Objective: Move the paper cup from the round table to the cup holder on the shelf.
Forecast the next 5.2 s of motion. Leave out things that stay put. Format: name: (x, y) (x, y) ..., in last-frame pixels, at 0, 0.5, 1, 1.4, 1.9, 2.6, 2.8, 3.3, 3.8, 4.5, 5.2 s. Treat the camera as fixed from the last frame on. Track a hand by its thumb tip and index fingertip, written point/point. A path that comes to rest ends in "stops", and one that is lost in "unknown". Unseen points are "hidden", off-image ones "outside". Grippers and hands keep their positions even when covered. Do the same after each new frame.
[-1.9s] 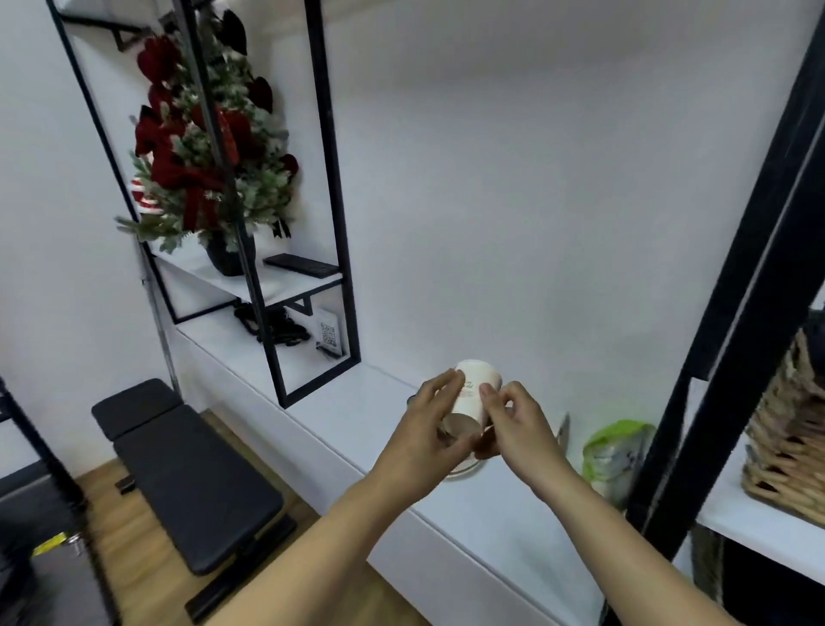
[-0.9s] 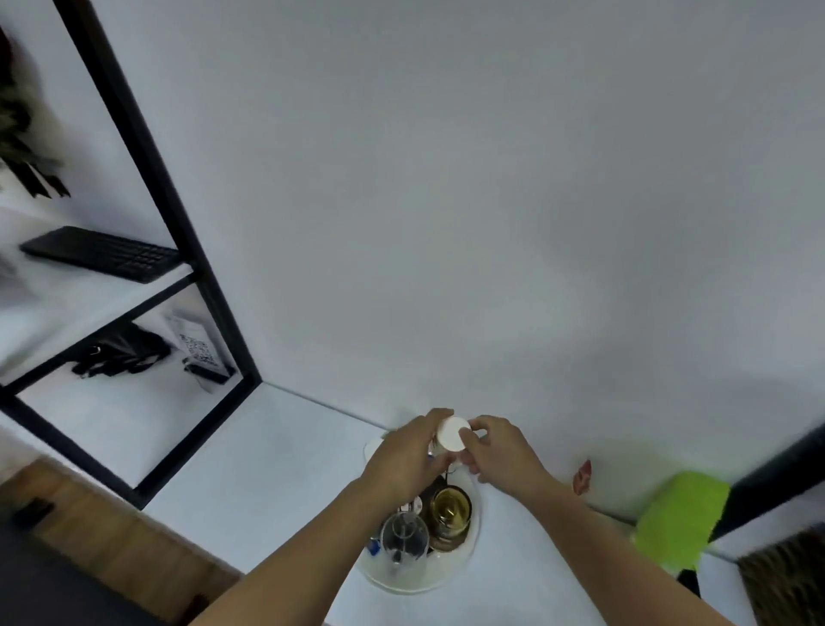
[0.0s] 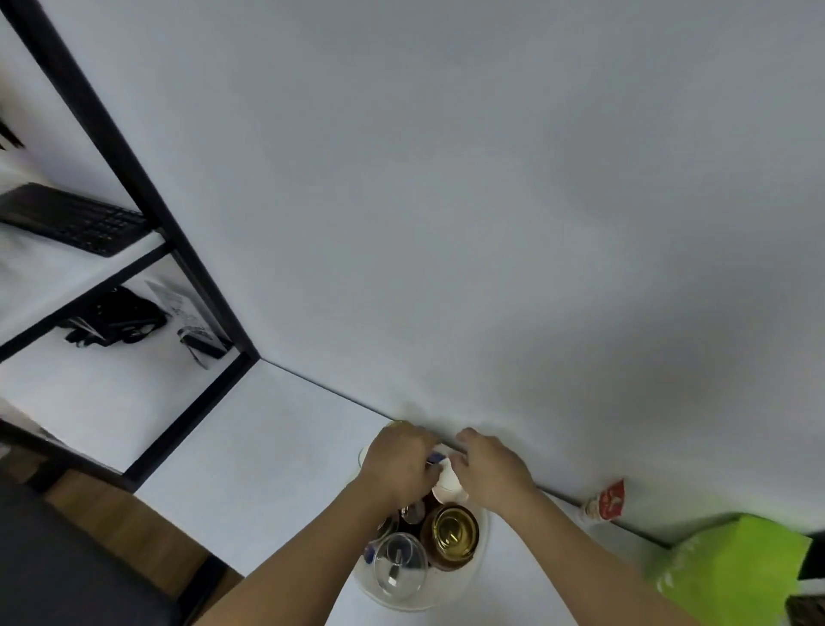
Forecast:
white paper cup: (447, 480) (431, 532) hidden hidden hidden hidden hidden hidden hidden hidden hidden
left hand: (439, 461)/(442, 441) (205, 306)/(192, 259) unknown
right hand: (453, 449)/(459, 443) (212, 285)/(207, 274) unknown

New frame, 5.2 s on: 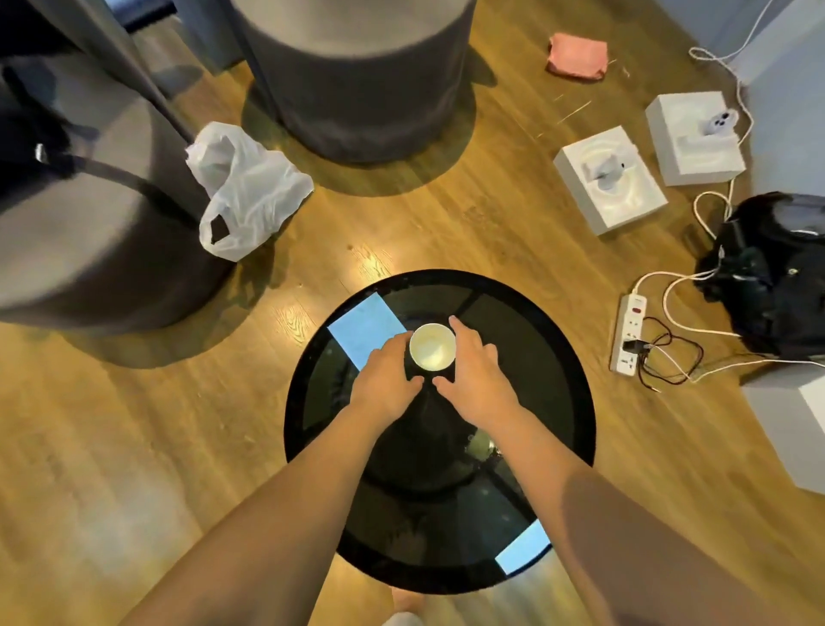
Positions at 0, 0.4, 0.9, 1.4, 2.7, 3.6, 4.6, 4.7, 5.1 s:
white paper cup with green logo: (432, 348) (467, 296) hidden hidden hidden hidden hidden hidden hidden
left hand: (422, 377)/(410, 334) (472, 339)/(456, 281) unknown
right hand: (435, 376)/(453, 316) (450, 315)/(488, 275) unknown

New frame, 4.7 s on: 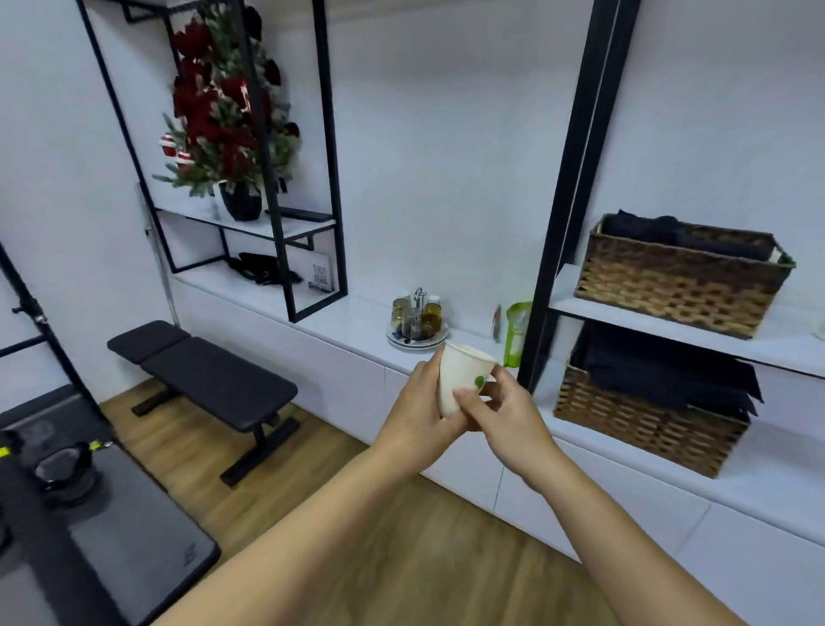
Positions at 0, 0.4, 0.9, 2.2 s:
white paper cup with green logo: (464, 377) (439, 277) (416, 236) (420, 270)
left hand: (480, 407)/(473, 357) (449, 286)/(445, 269) (420, 246)/(406, 236) (422, 269)/(422, 265)
right hand: (456, 388)/(465, 366) (434, 282)/(445, 290) (413, 238)/(426, 255) (426, 268)/(427, 273)

